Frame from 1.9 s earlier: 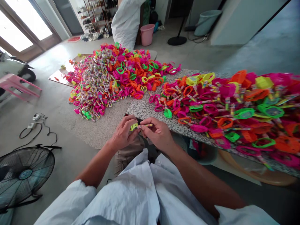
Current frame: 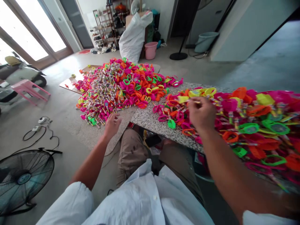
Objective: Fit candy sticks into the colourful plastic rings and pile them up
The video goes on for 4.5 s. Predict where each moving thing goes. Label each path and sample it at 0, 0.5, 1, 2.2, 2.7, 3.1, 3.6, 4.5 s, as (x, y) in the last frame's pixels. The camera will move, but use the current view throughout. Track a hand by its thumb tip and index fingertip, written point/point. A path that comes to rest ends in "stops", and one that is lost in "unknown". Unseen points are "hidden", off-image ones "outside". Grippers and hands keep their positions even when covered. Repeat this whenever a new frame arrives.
yellow plastic ring: (183, 99) (189, 96) (194, 93) stops
pink plastic ring: hidden hidden (107, 108) (103, 115) (141, 126) (147, 127) (142, 127) (147, 127)
wrapped candy stick: hidden hidden hidden (146, 123) (148, 120) (151, 123) (153, 124) (152, 129)
left hand: (121, 118)/(120, 115) (111, 112)/(112, 107) (108, 112)/(111, 110) (109, 112)/(108, 113) (137, 129)/(137, 128) (144, 130)/(145, 122) (142, 124)/(141, 123) (143, 127)/(145, 127)

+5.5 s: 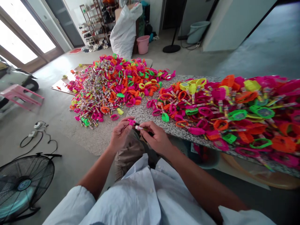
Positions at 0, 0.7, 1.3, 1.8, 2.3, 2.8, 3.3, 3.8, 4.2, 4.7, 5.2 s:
pink plastic ring: (132, 123) (134, 130) (135, 132) (134, 131) (135, 131) (135, 130) (136, 132) (134, 126) (137, 120) stops
wrapped candy stick: (139, 128) (141, 128) (142, 130) (142, 129) (142, 129) (142, 129) (143, 131) (139, 125) (141, 119) hidden hidden
left hand: (131, 126)/(134, 125) (139, 132)/(135, 132) (141, 135)/(137, 130) (141, 134)/(138, 133) (141, 133)/(140, 132) (141, 132)/(140, 125) (142, 134)/(141, 130) (137, 127)/(135, 125) (138, 121)/(139, 120) stops
right hand: (141, 131)/(139, 128) (142, 127)/(139, 127) (142, 130)/(139, 129) (142, 130)/(140, 130) (142, 130)/(141, 131) (140, 129)/(140, 129) (142, 131)/(140, 131) (138, 126)/(137, 124) (141, 121)/(140, 120) stops

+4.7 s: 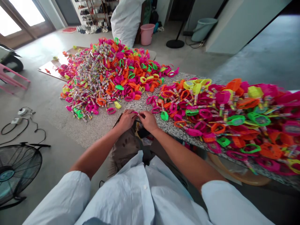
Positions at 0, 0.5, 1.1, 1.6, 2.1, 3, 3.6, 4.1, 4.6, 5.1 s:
yellow plastic ring: (117, 105) (117, 105) (117, 105) (117, 105) (117, 105) (118, 107) (98, 113) (104, 120) (135, 119) (140, 123)
wrapped candy stick: hidden hidden hidden hidden hidden hidden (118, 100) (123, 103) (142, 123) (148, 124)
left hand: (136, 116)/(137, 116) (136, 116)/(137, 116) (135, 116)/(137, 116) (135, 116)/(137, 116) (135, 116)/(137, 116) (115, 109)/(119, 104) (101, 115)/(101, 117) (105, 124)/(109, 125) (138, 125)/(135, 128) (142, 126)/(137, 128)
right hand: (139, 115)/(139, 115) (138, 116)/(139, 117) (138, 116)/(138, 119) (138, 116)/(138, 117) (139, 115)/(138, 118) (200, 84)/(198, 85) (118, 101)/(119, 102) (122, 105)/(122, 105) (142, 127)/(140, 123) (149, 126)/(144, 122)

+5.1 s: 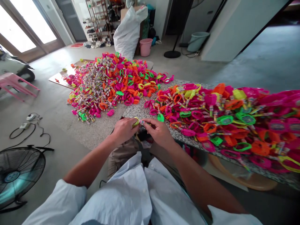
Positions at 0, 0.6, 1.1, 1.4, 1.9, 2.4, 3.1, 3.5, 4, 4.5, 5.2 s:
yellow plastic ring: (136, 122) (137, 124) (137, 127) (137, 127) (136, 128) (137, 129) (200, 87) (204, 90) stops
wrapped candy stick: (143, 122) (143, 124) (143, 127) (143, 126) (143, 126) (144, 128) (204, 91) hidden hidden hidden hidden
pink plastic ring: (111, 113) (111, 113) (111, 113) (111, 113) (111, 113) (111, 113) (111, 111) (105, 120) (101, 124) (115, 122) (128, 120)
wrapped candy stick: hidden hidden hidden hidden hidden hidden hidden hidden (113, 109) (124, 117) (135, 118)
left hand: (138, 125)/(134, 127) (138, 127)/(136, 126) (141, 129)/(139, 127) (140, 128)/(139, 127) (139, 128)/(141, 127) (142, 129)/(140, 131) (110, 113)/(110, 111) (106, 122)/(106, 122) (102, 126)/(103, 128) (118, 126)/(115, 128) (126, 119)/(127, 121)
right hand: (144, 124)/(140, 121) (143, 124)/(141, 125) (143, 126)/(145, 132) (142, 126)/(145, 131) (143, 125)/(146, 132) (143, 129)/(144, 132) (198, 90)/(201, 86) (128, 105)/(127, 105) (114, 109)/(114, 109) (123, 118)/(125, 117) (133, 118)/(135, 121)

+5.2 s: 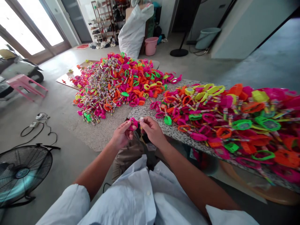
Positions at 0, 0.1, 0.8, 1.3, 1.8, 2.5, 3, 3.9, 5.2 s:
pink plastic ring: (134, 122) (132, 123) (138, 128) (141, 128) (145, 132) (139, 128) (139, 131) (140, 131) (139, 136)
wrapped candy stick: (142, 121) (141, 122) (142, 123) (144, 121) (144, 124) (144, 127) (144, 128) (147, 128) (148, 133)
left hand: (131, 122)/(132, 124) (130, 120)/(132, 122) (136, 123)/(138, 125) (136, 127)/(136, 120) (143, 138)/(145, 132) (141, 132)/(139, 130) (141, 132)/(139, 132) (144, 132)/(144, 128) (145, 137)/(142, 137)
right hand: (140, 122)/(141, 124) (139, 122)/(140, 124) (139, 124)/(141, 123) (140, 122)/(142, 122) (142, 125)/(143, 126) (143, 127)/(141, 126) (143, 128)/(141, 128) (145, 129)/(143, 130) (145, 135)/(146, 137)

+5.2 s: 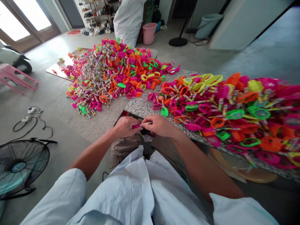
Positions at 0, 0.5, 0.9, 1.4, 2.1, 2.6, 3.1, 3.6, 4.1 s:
pink plastic ring: (136, 126) (163, 96) hidden hidden hidden hidden hidden hidden hidden
wrapped candy stick: (145, 124) (174, 96) hidden hidden hidden hidden hidden hidden hidden
orange plastic ring: hidden hidden hidden (91, 106) (105, 118) (128, 121) (129, 123) stops
wrapped candy stick: hidden hidden hidden (116, 101) (118, 111) (135, 118) (137, 119) (138, 121) (140, 123)
left hand: (142, 128)/(139, 128) (125, 109)/(124, 103) (104, 101)/(107, 96) (94, 110)/(93, 111) (106, 122)/(111, 125) (132, 123)/(130, 120) (134, 126)/(134, 119) (135, 126)/(136, 120) (137, 128)/(137, 123)
right hand: (142, 125)/(143, 127) (171, 96)/(171, 96) (199, 81)/(200, 79) (118, 105)/(117, 104) (119, 110)/(122, 108) (136, 119)/(133, 117) (138, 121)/(133, 119) (141, 123)/(134, 122) (140, 125)/(136, 123)

